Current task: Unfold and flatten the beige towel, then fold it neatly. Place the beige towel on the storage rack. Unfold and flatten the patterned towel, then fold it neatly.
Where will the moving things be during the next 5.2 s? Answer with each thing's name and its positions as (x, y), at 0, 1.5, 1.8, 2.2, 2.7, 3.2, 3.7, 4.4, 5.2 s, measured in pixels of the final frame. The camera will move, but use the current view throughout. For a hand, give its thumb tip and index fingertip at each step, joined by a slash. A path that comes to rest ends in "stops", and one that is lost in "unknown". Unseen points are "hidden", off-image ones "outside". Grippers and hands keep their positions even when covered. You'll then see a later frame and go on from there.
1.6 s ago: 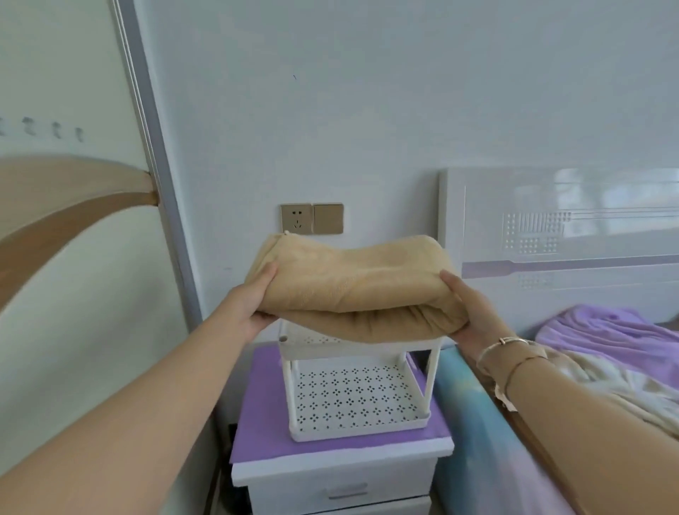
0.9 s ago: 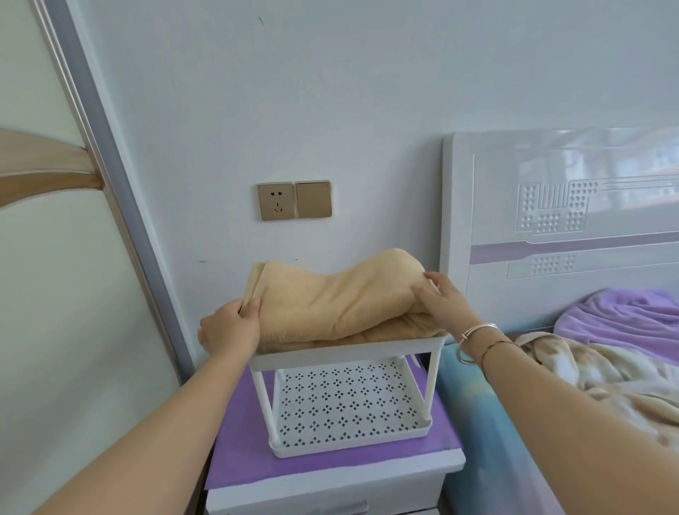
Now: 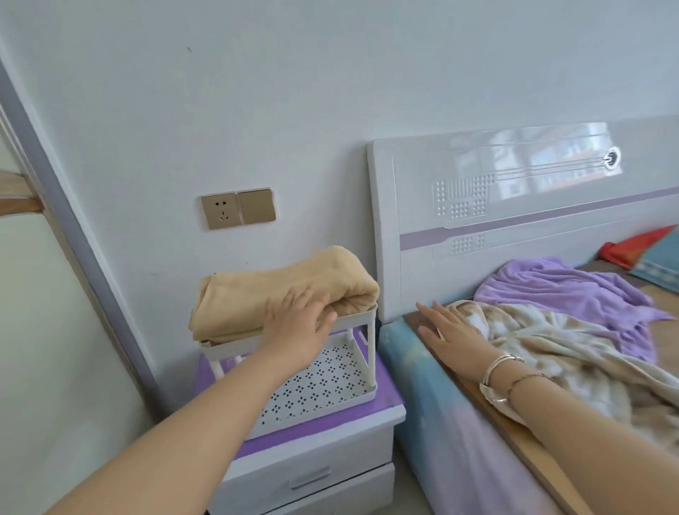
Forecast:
white and tan floral patterned towel: (573, 356) (573, 356) (572, 392) (630, 427) outside outside outside outside outside
left hand: (333, 309)/(329, 288) outside/(615, 499) (607, 511)/outside outside outside outside outside unknown
right hand: (421, 328)/(416, 302) outside outside outside unknown

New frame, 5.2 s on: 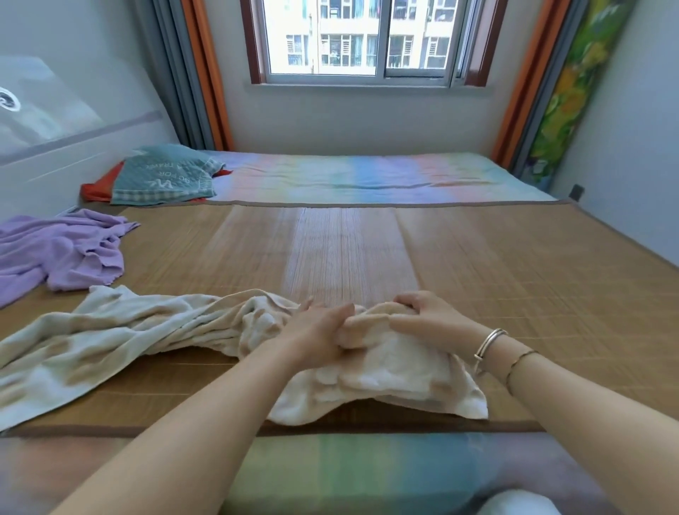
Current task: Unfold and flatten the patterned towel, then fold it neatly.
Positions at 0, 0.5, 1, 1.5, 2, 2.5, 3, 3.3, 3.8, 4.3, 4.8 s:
white and tan floral patterned towel: (244, 327) (275, 372) (270, 352) (285, 164) (287, 263) (295, 305) (300, 312) (300, 308) (290, 292) (285, 305) (325, 308)
left hand: (349, 339)/(351, 326) (265, 317)/(226, 327) (213, 313)/(204, 329) (217, 17)/(238, 32) (206, 305)/(213, 312) (304, 357)/(310, 348) (363, 328)/(375, 303) (363, 304)/(363, 289) (339, 278)/(334, 273) (309, 295)/(319, 295) (345, 229)/(353, 236)
right hand: (382, 323)/(390, 327) (416, 348)/(417, 326) (413, 308)/(419, 319) (411, 44)/(400, 48) (414, 297)/(411, 305) (381, 365)/(396, 378) (436, 313)/(440, 305) (406, 285)/(415, 277) (365, 280)/(365, 268) (351, 333)/(339, 312) (437, 287)/(450, 292)

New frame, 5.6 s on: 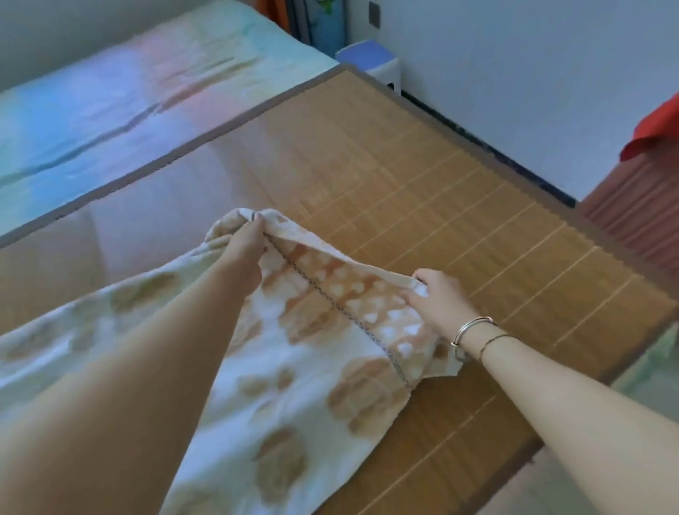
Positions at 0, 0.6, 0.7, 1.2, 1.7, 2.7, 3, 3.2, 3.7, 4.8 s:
white and tan floral patterned towel: (260, 372) (410, 278) (410, 283) (392, 271) (309, 313) (327, 323) (324, 333) (322, 326) (330, 326) (240, 333)
left hand: (262, 210)/(266, 224) (475, 195)/(459, 173) (478, 220)/(465, 193) (464, 264)/(440, 219) (271, 259)/(249, 224) (291, 240)/(275, 252) (302, 267)/(290, 268) (281, 242)/(280, 247) (275, 233)/(273, 233) (70, 380)/(72, 353)
right hand: (398, 288)/(411, 296) (584, 247)/(605, 225) (594, 253)/(616, 238) (624, 264)/(616, 238) (369, 240)/(354, 227) (341, 226)/(349, 225) (351, 230)/(362, 230) (350, 206)/(355, 210) (346, 192)/(351, 191) (146, 322)/(145, 307)

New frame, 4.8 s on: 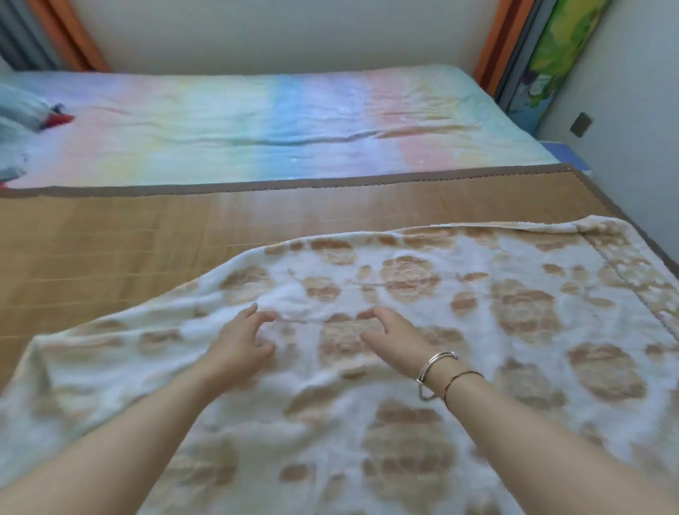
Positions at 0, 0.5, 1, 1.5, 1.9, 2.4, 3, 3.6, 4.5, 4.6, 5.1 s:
white and tan floral patterned towel: (366, 366) (366, 366) (371, 347) (387, 360) (401, 343) (393, 362) (386, 363) (337, 386) (361, 397) (361, 395) (311, 451)
left hand: (273, 341)/(277, 316) outside/(10, 450) outside (119, 509)/(132, 466) (169, 435)/(171, 410) (124, 443)/(142, 412) (148, 427)/(155, 402) outside outside/(35, 503) outside/(37, 509) outside
right hand: (362, 329)/(355, 312) (79, 458)/(81, 439) (124, 498)/(127, 473) (140, 494)/outside (268, 420)/(258, 410) (233, 436)/(227, 438) (206, 443)/(219, 434) (169, 456)/(168, 481) (182, 495)/(168, 456) (183, 478)/(182, 446) outside

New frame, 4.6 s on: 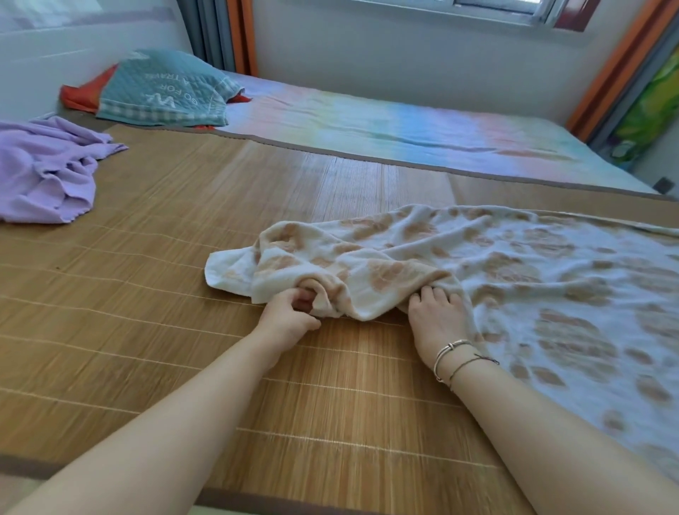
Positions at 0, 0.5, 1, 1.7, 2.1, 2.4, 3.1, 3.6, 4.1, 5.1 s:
white and tan floral patterned towel: (520, 310) (515, 312) (469, 320) (364, 332) (379, 328) (346, 306) (354, 290) (310, 237) (402, 403) (402, 403)
left hand: (319, 321)/(319, 298) (269, 255)/(277, 260) (220, 341)/(225, 343) (36, 364)/(36, 358) (113, 309)/(115, 294) (183, 249)/(190, 246) (217, 243)/(215, 245) (208, 152)/(207, 151) (245, 196)/(238, 180) (607, 223)/(587, 216)
right hand: (419, 307)/(411, 290) (358, 272)/(344, 276) (297, 304)/(282, 309) (222, 422)/(227, 362) (260, 311)/(260, 293) (300, 238)/(293, 230) (285, 226)/(290, 238) (268, 179)/(269, 182) (263, 189)/(259, 169) outside

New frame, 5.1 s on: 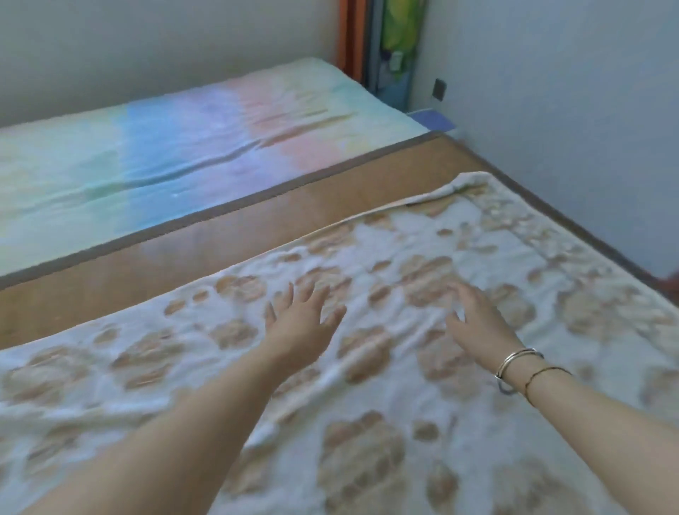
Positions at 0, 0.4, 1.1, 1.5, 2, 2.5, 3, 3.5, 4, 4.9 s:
white and tan floral patterned towel: (350, 372) (350, 372) (542, 317) (556, 330) (417, 394) hidden outside outside outside outside
left hand: (342, 303)/(331, 281) (561, 275)/(533, 258) (631, 289)/(609, 263) (578, 258)/(577, 256) (401, 160)/(435, 142) unknown
right hand: (451, 314)/(447, 288) (667, 313)/(656, 289) (670, 326)/(678, 330) outside (535, 281)/(494, 297) unknown

